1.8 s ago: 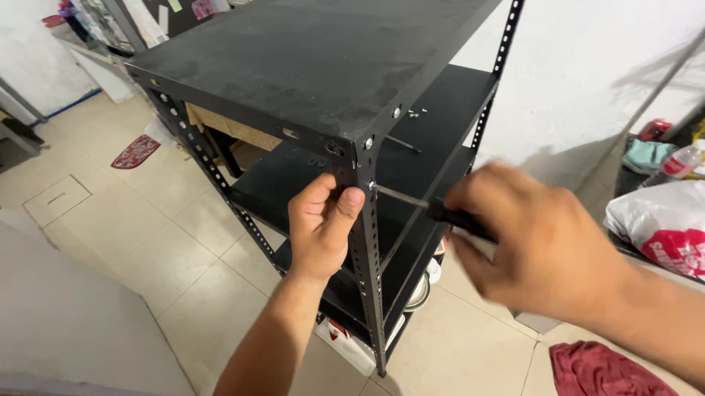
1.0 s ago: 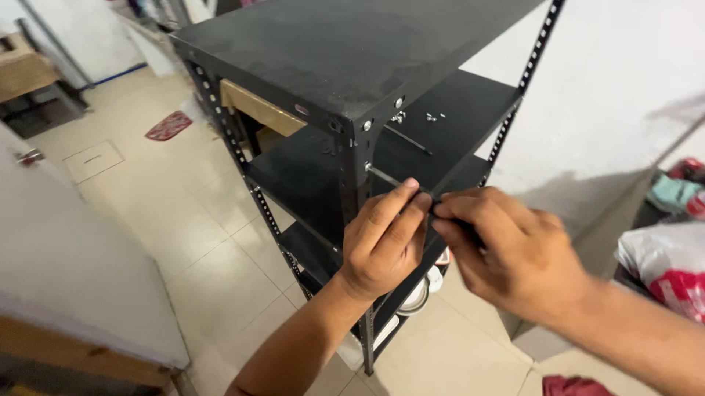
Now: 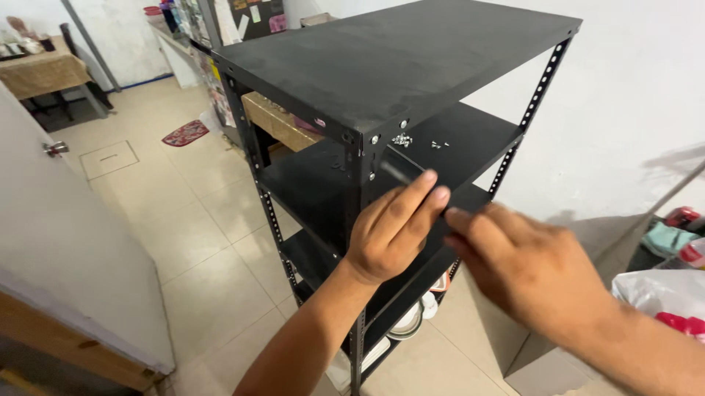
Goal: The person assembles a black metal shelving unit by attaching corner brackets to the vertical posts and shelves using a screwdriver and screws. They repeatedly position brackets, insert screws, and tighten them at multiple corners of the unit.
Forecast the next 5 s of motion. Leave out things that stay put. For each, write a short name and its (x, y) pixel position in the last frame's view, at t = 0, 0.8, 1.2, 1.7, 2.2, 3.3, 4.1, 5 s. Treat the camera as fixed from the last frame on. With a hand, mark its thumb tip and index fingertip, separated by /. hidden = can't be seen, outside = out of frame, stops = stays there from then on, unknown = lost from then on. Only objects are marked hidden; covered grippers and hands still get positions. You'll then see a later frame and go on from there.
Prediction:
black-handled screwdriver: (446, 217) (469, 169) (470, 159) (468, 153) (476, 150) (471, 154) (441, 167) (444, 178)
small silver screw: (374, 139) (374, 139) (374, 139) (374, 139) (374, 139) (374, 139) (385, 135) (391, 146)
left hand: (436, 198)/(438, 186) (449, 164)/(460, 147) (457, 158)/(458, 149) (455, 150)/(458, 142) (452, 147)/(466, 127) (455, 151)/(465, 127) (342, 125)/(351, 119) (357, 141)/(367, 139)
right hand: (453, 250)/(461, 223) (498, 201)/(474, 178) (498, 195)/(489, 185) (492, 176)/(490, 171) (480, 164)/(486, 148) (472, 164)/(483, 156) (453, 185)/(466, 178) (465, 190)/(475, 198)

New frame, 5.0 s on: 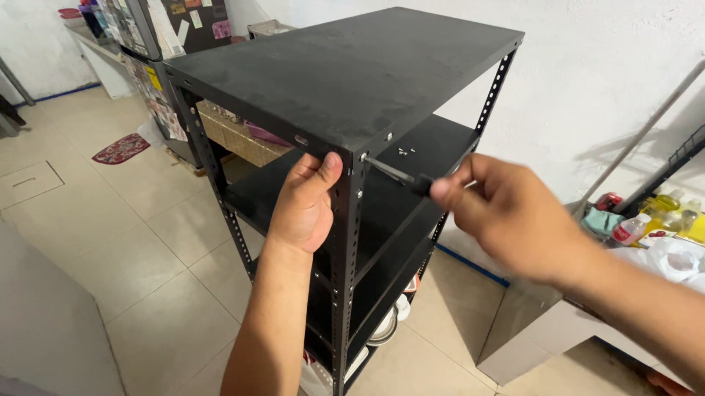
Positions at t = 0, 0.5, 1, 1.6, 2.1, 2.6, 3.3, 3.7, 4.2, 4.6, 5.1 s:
black-handled screwdriver: (421, 185) (432, 194) (454, 206) (500, 231) (496, 242) (465, 228) (394, 151) (396, 154) (521, 124) (576, 59) (557, 38)
black corner bracket: hidden hidden hidden (311, 175) (290, 191) (315, 207) (377, 162) (400, 155) (492, 88) (528, 61) (533, 54)
small silver screw: (363, 157) (372, 168) (348, 182) (348, 182) hidden hidden hidden hidden hidden hidden hidden
small silver screw: hidden hidden hidden hidden hidden hidden hidden hidden hidden (547, 59) (534, 39)
left hand: (331, 156)/(340, 153) (340, 167)/(347, 167) (310, 216)/(314, 206) (361, 174)/(359, 170) (289, 195)/(270, 191) (310, 210)/(301, 208) (366, 174)/(366, 170) (390, 163)/(387, 157) (474, 92)/(470, 85) (502, 57)/(501, 49) (507, 57)/(508, 56)
right hand: (443, 195)/(452, 201) (415, 202)/(430, 177) (462, 231)/(467, 199) (506, 234)/(496, 235) (487, 250)/(483, 253) (454, 235)/(454, 240) (391, 154)/(391, 152) (398, 158)/(397, 155) (506, 128)/(497, 128) (550, 65)/(549, 60) (537, 41)/(541, 39)

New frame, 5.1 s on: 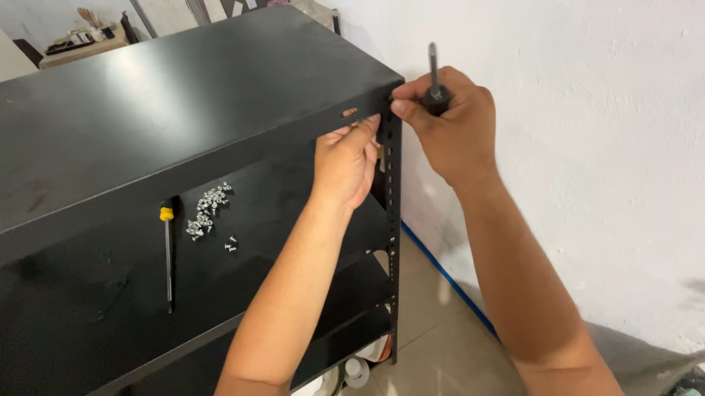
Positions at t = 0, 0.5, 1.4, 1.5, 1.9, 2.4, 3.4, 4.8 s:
black-handled screwdriver: (436, 97) (440, 88) (430, 92) (443, 88) (443, 94) (444, 99) (457, 97) (484, 124)
black corner bracket: (382, 126) (387, 124) (405, 122) (414, 110) (410, 110) (410, 112) (420, 108) hidden
small silver screw: (391, 99) (394, 98) (415, 86) (417, 85) (424, 81) (425, 84) (434, 80) hidden
left hand: (373, 118)/(372, 117) (381, 117)/(382, 99) (398, 120)/(402, 109) (405, 119)/(407, 109) (408, 119)/(403, 109) (215, 212)/(210, 203) (405, 84)/(405, 92) (414, 80)/(425, 91)
right hand: (398, 103)/(405, 99) (396, 101)/(400, 92) (427, 89)/(402, 86) (427, 89)/(401, 85) (432, 90)/(410, 94) (435, 97)/(416, 107) (439, 80)/(423, 76) (454, 95)/(480, 119)

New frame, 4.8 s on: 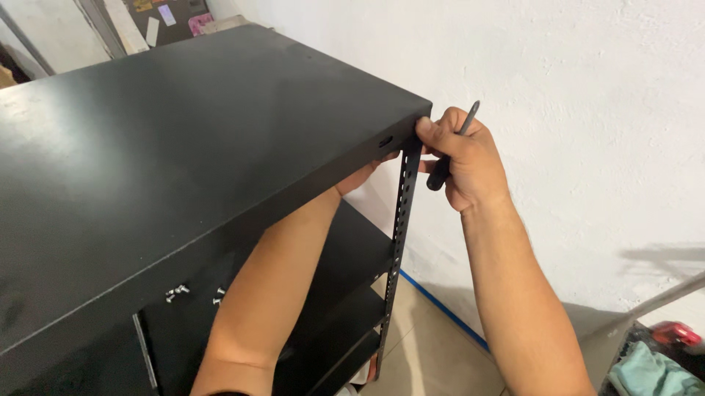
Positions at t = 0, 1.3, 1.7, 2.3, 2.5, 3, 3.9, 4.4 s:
black-handled screwdriver: (453, 147) (462, 152) (459, 154) (463, 157) (458, 159) (407, 141) (415, 175) (419, 213)
left hand: (382, 106)/(393, 116) (392, 116)/(403, 124) (404, 122)/(411, 129) (403, 128)/(405, 134) (400, 128)/(403, 136) (346, 115)/(350, 125) (355, 143)/(359, 135) (348, 143)/(355, 141)
right hand: (423, 121)/(449, 143) (433, 121)/(458, 144) (433, 119)/(459, 146) (436, 120)/(462, 147) (431, 122)/(455, 148) (376, 113)/(404, 134) (399, 153)/(403, 172) (400, 195)/(413, 205)

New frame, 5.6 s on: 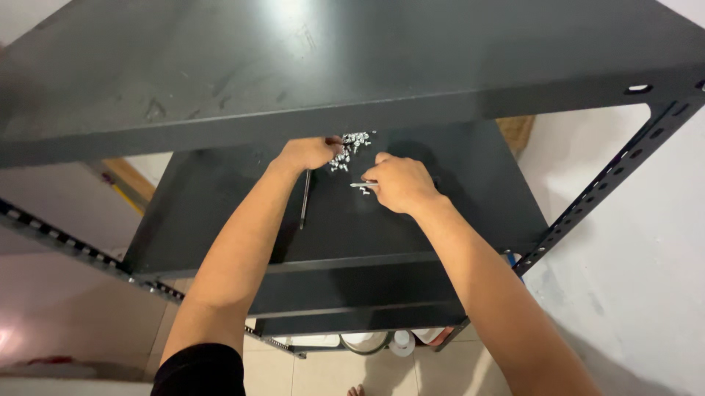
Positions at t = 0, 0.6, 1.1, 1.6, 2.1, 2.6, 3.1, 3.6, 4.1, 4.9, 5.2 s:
black-handled screwdriver: (377, 186) (468, 204) outside (666, 125) (612, 251) (585, 256) (592, 267) (674, 168) outside outside outside
small silver screw: hidden (432, 189) outside (607, 91) (563, 217) (537, 219) (545, 226) (631, 110) (681, 66) (704, 78) (704, 80)
left hand: (337, 149)/(337, 142) (338, 125)/(340, 118) (383, 96)/(385, 82) (513, 73)/(532, 65) (383, 167)/(386, 162) (344, 118)/(343, 108) (339, 110)/(338, 104) (402, 93)/(400, 91) (602, 35)/(619, 50) (619, 44)/(647, 61) (608, 41)/(644, 54)
right hand: (371, 186)/(364, 182) (433, 198)/(441, 188) outside (603, 100)/(614, 91) (576, 213)/(574, 208) (555, 223)/(552, 223) (567, 234)/(562, 235) (636, 121)/(634, 124) (669, 72)/(675, 70) (665, 72)/outside (670, 72)/outside

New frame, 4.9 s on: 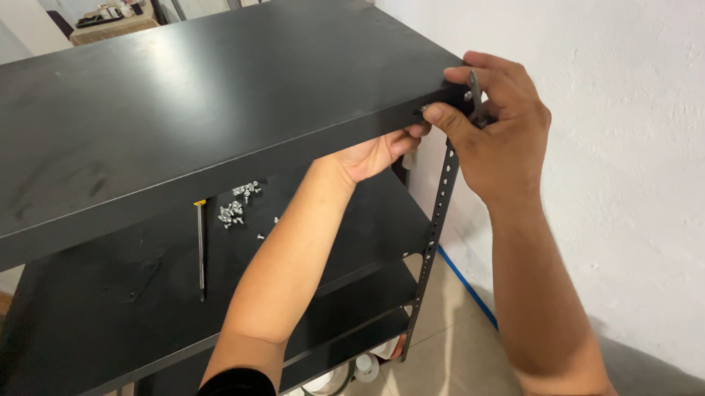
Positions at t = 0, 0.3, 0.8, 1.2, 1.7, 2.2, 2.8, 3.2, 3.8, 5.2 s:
black-handled screwdriver: (479, 108) (480, 107) (479, 108) (482, 109) (480, 111) (477, 133) (266, 258) (282, 263) (437, 225) (455, 179)
small silver screw: (424, 110) (424, 111) hidden hidden hidden (377, 118) stops
small silver screw: (257, 246) (257, 246) (257, 246) (257, 246) (257, 246) (257, 246) hidden hidden (391, 211) (408, 155)
left hand: (402, 94)/(421, 101) (392, 93)/(414, 97) (391, 101)/(411, 102) (386, 97)/(412, 101) (418, 136)/(424, 131) (245, 123)/(224, 108) (223, 195)/(212, 182) (221, 180)/(209, 169) (255, 175)/(251, 167) (396, 148)/(400, 151)
right hand: (424, 107)/(451, 77) (427, 106)/(452, 82) (424, 111)/(450, 83) (425, 111)/(452, 83) (419, 116)/(447, 87) (450, 116)/(459, 98) (255, 264)/(259, 256) (277, 268)/(277, 263) (399, 212)/(401, 211) (413, 154)/(427, 151)

